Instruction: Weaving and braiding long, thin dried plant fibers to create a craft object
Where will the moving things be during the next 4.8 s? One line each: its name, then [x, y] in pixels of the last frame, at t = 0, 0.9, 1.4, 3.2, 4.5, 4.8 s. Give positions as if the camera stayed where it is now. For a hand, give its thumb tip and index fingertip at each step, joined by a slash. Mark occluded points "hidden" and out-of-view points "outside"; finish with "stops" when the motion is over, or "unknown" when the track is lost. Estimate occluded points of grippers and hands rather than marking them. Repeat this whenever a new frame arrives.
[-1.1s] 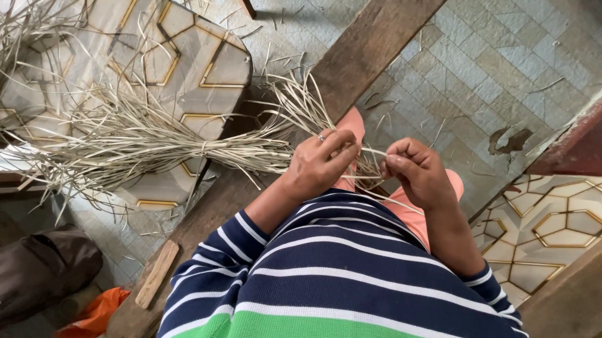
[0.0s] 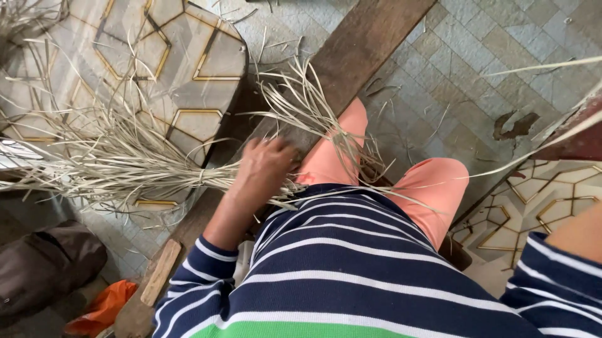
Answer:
long dried fiber strand: [508, 165] [416, 120] [399, 116] [420, 158] [323, 125] [304, 110]
left hand: [295, 167]/[295, 157] [344, 173]/[341, 175] [294, 138]/[293, 128] [307, 145]/[296, 148] [227, 105]/[225, 115] [161, 71]/[166, 79]
right hand: [567, 99]/[559, 84] [556, 128]/[560, 114] [461, 148]/[452, 141] unknown

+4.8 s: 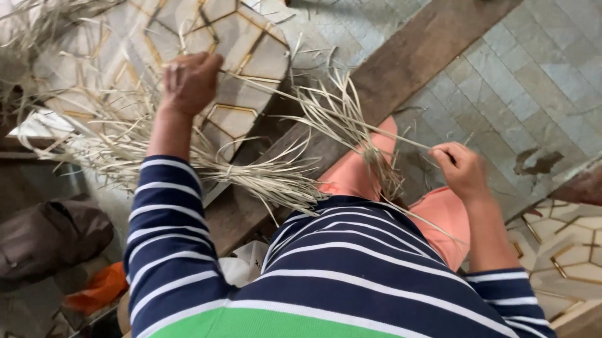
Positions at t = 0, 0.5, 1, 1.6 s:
long dried fiber strand: [343, 118] [380, 141] [390, 131] [369, 148]
left hand: [212, 61]/[215, 68] [373, 147]/[375, 143] [352, 150]/[347, 145] [348, 149]/[346, 144]
right hand: [437, 154]/[433, 153] [388, 141]/[385, 143] [442, 118]/[444, 117] [392, 153]/[391, 155]

